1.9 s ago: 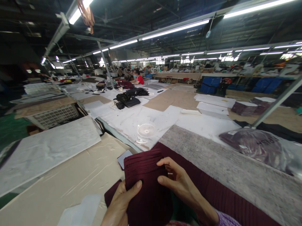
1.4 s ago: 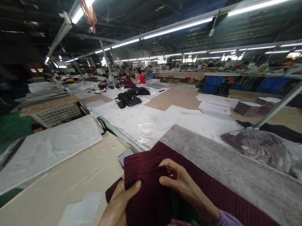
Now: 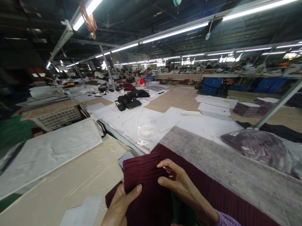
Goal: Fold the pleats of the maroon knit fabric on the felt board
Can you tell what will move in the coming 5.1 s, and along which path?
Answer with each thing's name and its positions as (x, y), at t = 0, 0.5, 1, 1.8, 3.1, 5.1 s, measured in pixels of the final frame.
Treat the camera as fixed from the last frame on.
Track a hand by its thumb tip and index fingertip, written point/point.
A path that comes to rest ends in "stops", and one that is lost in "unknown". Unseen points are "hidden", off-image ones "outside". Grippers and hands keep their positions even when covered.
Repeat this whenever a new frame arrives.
stack of maroon fabric pieces: (147, 190) (144, 185) (143, 186) (143, 183) (143, 186) hidden
left hand: (143, 183)/(143, 177) (141, 181)/(141, 173) (139, 179)/(140, 173) (140, 178)/(140, 172) (128, 170)/(135, 169) unknown
right hand: (157, 180)/(158, 169) (153, 179)/(147, 170) (153, 178)/(153, 167) (151, 175)/(145, 168) (151, 178)/(145, 166) outside

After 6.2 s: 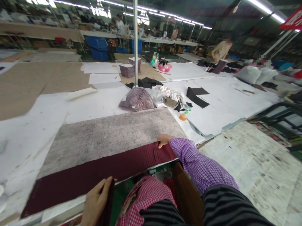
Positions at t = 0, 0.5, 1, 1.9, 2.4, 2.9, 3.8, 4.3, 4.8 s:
stack of maroon fabric pieces: (109, 204) (149, 180) (153, 177) (152, 179) (151, 180) (152, 179) (150, 177) (105, 179) hidden
left hand: (113, 178)/(114, 185) (156, 166)/(157, 159) (159, 165)/(162, 156) (156, 164)/(156, 151) (156, 166)/(158, 152) (158, 166)/(161, 156) (155, 168)/(159, 155) (94, 170)/(99, 166) unknown
right hand: (158, 146)/(158, 144) (155, 143)/(156, 143) (155, 143)/(157, 142) (162, 145)/(162, 145) (163, 154)/(162, 151) (156, 146)/(156, 140) (159, 144)/(160, 137) (155, 147)/(156, 138) (92, 178)/(88, 161)

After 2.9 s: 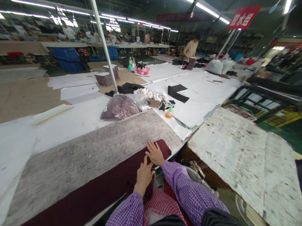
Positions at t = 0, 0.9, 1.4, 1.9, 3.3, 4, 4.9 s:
stack of maroon fabric pieces: (149, 186) (146, 185) (92, 209) hidden hidden hidden hidden
left hand: (152, 171)/(154, 160) (150, 174)/(152, 159) (74, 203)/(82, 195) unknown
right hand: (147, 151)/(146, 144) (150, 148)/(149, 141) (146, 152)/(146, 143) (72, 215)/(66, 194) unknown

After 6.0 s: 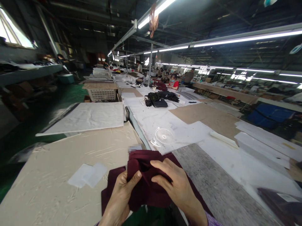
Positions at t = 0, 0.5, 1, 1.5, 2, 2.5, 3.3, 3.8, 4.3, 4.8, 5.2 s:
stack of maroon fabric pieces: (147, 178) (145, 180) (145, 179) (137, 169) (142, 171) (143, 174) (141, 170) (140, 173) (141, 173) (138, 175) (138, 175)
left hand: (143, 171)/(144, 170) (141, 174)/(144, 173) (142, 175)/(144, 171) (133, 164)/(133, 163) (137, 165)/(136, 167) (134, 164)/(140, 162) (128, 157)/(139, 156) (128, 158)/(137, 156) (126, 161)/(138, 157) (125, 173)/(129, 165) (133, 171)/(135, 161)
right hand: (152, 177)/(149, 163) (152, 186)/(152, 176) (152, 176)/(157, 181) (150, 180)/(147, 175) (150, 173)/(148, 171) (152, 174)/(150, 173) (150, 179)/(153, 159) (153, 166)/(148, 162) (156, 166)/(152, 158) (153, 165)/(150, 163) (153, 166)/(150, 166)

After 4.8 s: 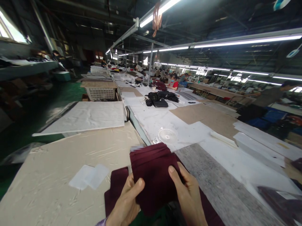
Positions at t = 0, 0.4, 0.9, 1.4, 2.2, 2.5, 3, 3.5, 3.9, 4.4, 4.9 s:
stack of maroon fabric pieces: (154, 177) (154, 178) (158, 190) (154, 178) (155, 182) (155, 182) (155, 185) (154, 188) stops
left hand: (141, 176)/(143, 168) (149, 173)/(148, 163) (153, 180)/(157, 174) (149, 171)/(149, 166) (139, 158)/(147, 156) (138, 160)/(146, 155) (149, 175)/(150, 168) (148, 176)/(150, 168) (133, 162)/(145, 159) (135, 163)/(146, 160) (147, 176)/(149, 164)
right hand: (169, 167)/(164, 165) (169, 168)/(165, 167) (164, 181)/(165, 169) (169, 170)/(162, 166) (169, 172)/(165, 177) (169, 173)/(168, 181) (170, 175)/(165, 175) (169, 181)/(165, 174) (168, 176)/(165, 177) (168, 174)/(167, 178) (167, 175)/(167, 164)

